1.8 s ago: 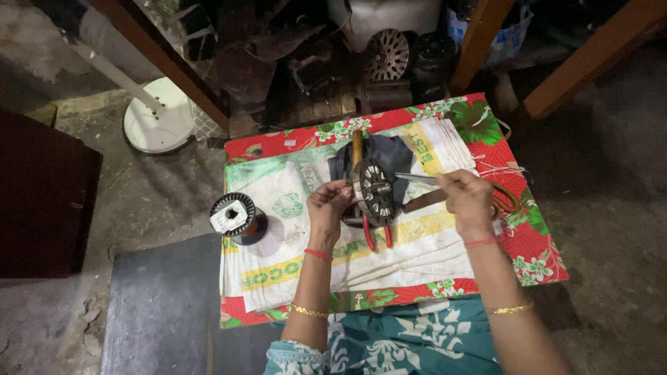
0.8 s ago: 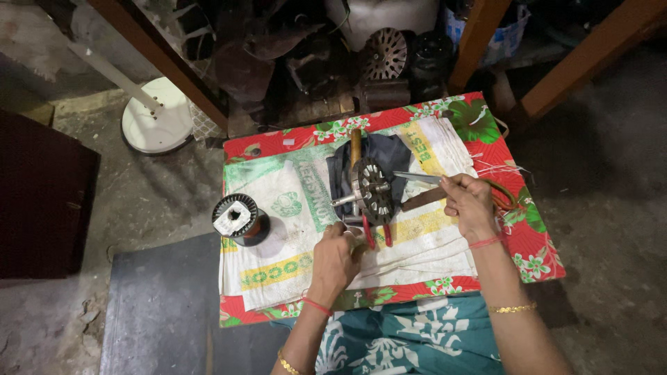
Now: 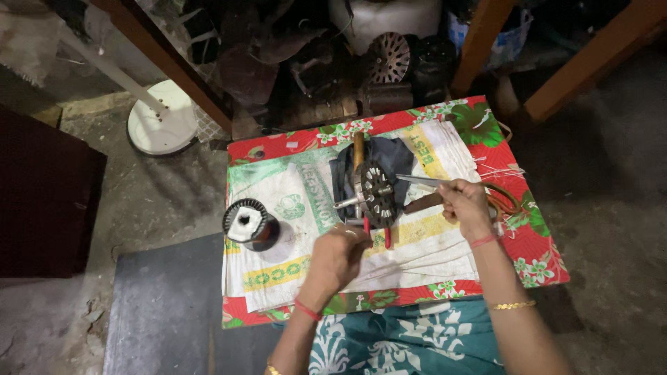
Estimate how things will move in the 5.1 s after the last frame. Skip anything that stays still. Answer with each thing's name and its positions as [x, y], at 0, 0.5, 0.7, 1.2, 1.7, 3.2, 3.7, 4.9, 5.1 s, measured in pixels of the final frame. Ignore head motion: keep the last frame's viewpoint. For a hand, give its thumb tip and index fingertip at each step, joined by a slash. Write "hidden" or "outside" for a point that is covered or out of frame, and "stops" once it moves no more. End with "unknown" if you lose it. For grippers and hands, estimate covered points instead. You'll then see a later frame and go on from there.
black spool of copper wire: [250, 225] [250, 225] [263, 224] [277, 210] [240, 209] [245, 214] stops
left hand: [364, 246]/[369, 243] [374, 257]/[369, 241] [293, 220]/[267, 195] [273, 208]/[251, 186] [215, 214]/[210, 199] [359, 261]/[356, 249] [392, 218]/[390, 189] [343, 196]/[350, 196] [342, 197]/[349, 198]
right hand: [439, 186]/[443, 193] [390, 201]/[387, 188] [334, 252]/[328, 226] [318, 261]/[317, 268] [467, 189]/[460, 195] [377, 191]/[379, 188] [404, 203]/[399, 199] [373, 201]/[372, 196] [371, 201]/[373, 196]

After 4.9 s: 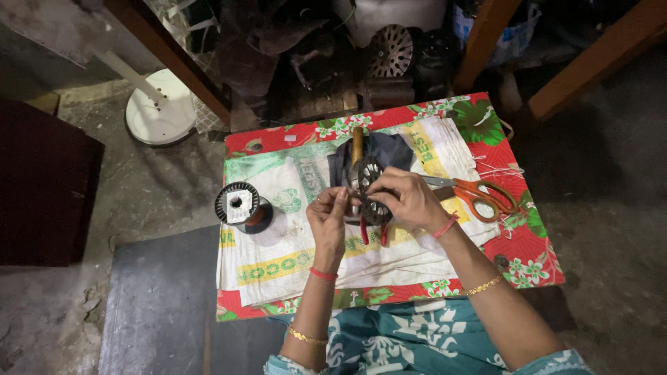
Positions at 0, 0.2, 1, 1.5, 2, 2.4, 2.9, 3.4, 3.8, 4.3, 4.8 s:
left hand: [345, 191]/[351, 191] [344, 192]/[351, 194] [335, 190]/[341, 188] [352, 185]/[356, 184] [352, 192]/[352, 186] [370, 193]/[369, 193] [402, 213]/[401, 209] [392, 217]/[394, 215] [349, 197]/[352, 200] [347, 194]/[347, 196] [343, 189]/[344, 191]
right hand: [375, 197]/[374, 192] [374, 197]/[375, 192] [376, 181]/[379, 182] [400, 182]/[401, 182] [415, 179]/[414, 180] [434, 192]/[434, 192] [414, 203]/[407, 194] [395, 204]/[377, 200] [378, 201]/[375, 195] [378, 202]/[374, 198] [378, 188]/[379, 187]

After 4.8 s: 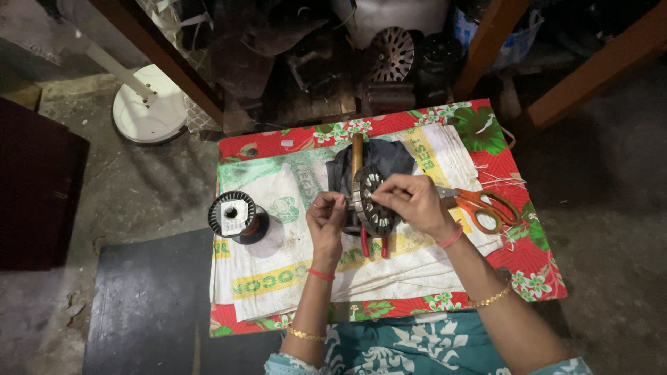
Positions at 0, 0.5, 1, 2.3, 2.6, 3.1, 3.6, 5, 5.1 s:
left hand: [342, 198]/[343, 200] [348, 194]/[347, 190] [409, 224]/[413, 192] [343, 200]/[344, 202] [344, 204]/[345, 207] [346, 202]/[348, 200] [355, 200]/[357, 199] [391, 238]/[390, 240] [389, 238]/[390, 239]
right hand: [378, 199]/[379, 198] [408, 197]/[408, 196] [452, 210]/[449, 209] [377, 216]/[373, 210] [384, 213]/[382, 208] [383, 195]/[383, 195] [397, 191]/[400, 192] [400, 225]/[387, 214] [395, 226]/[384, 219]

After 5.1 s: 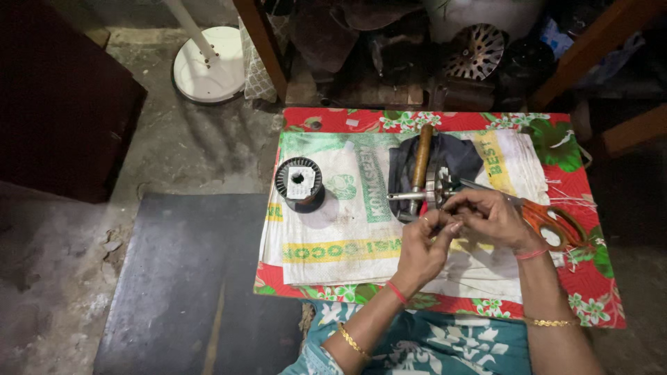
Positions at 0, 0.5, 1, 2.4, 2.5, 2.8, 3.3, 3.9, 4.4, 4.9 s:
left hand: [458, 224]/[456, 226] [435, 204]/[438, 206] [417, 185]/[417, 191] [412, 179]/[412, 181] [412, 179]/[413, 181] [414, 180]/[415, 182] [405, 182]/[405, 174] [483, 231]/[491, 220] [433, 198]/[436, 199] [413, 180]/[413, 186]
right hand: [458, 216]/[448, 207] [451, 208]/[448, 201] [447, 201]/[449, 199] [466, 181]/[466, 182] [467, 180]/[467, 180] [468, 182]/[471, 181] [552, 181]/[554, 178] [524, 213]/[520, 202] [454, 204]/[449, 196] [453, 202]/[452, 194]

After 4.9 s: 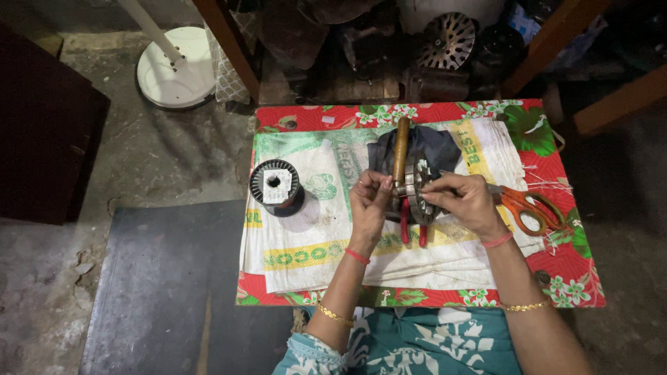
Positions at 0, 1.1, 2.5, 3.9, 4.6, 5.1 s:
round slotted motor stator with shaft: [419, 189] [419, 188] [428, 187] [430, 189] [441, 185] [441, 185]
left hand: [387, 179]/[388, 184] [379, 188]/[375, 185] [402, 195]/[398, 170] [399, 197]/[394, 178] [447, 225]/[459, 199] [435, 210]/[436, 209]
right hand: [428, 198]/[427, 190] [500, 218]/[500, 218] [478, 181]/[480, 165] [430, 189]/[433, 175] [462, 221]/[459, 212] [445, 215]/[436, 196]

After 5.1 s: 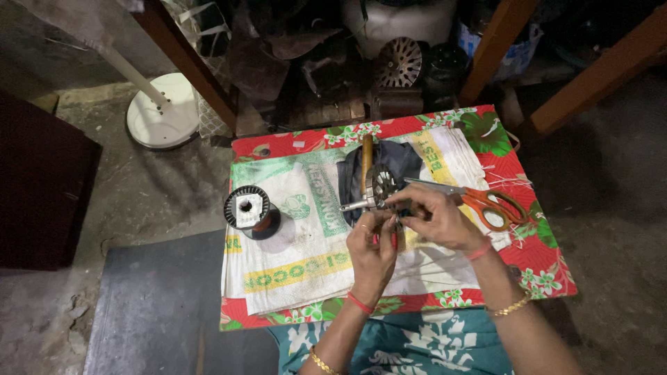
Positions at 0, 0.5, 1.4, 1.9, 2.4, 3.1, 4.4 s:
round slotted motor stator with shaft: [380, 191] [380, 191] [380, 191] [380, 191] [380, 191] [383, 195] [391, 199]
left hand: [389, 219]/[390, 217] [352, 200]/[355, 202] [353, 191]/[353, 194] [363, 193]/[364, 194] [365, 194]/[362, 191] [381, 198]/[371, 212] [391, 199]/[377, 201]
right hand: [403, 222]/[392, 205] [388, 205]/[388, 200] [388, 204]/[387, 201] [400, 187]/[403, 188] [446, 187]/[449, 188] [436, 196]/[441, 204] [433, 198]/[439, 203]

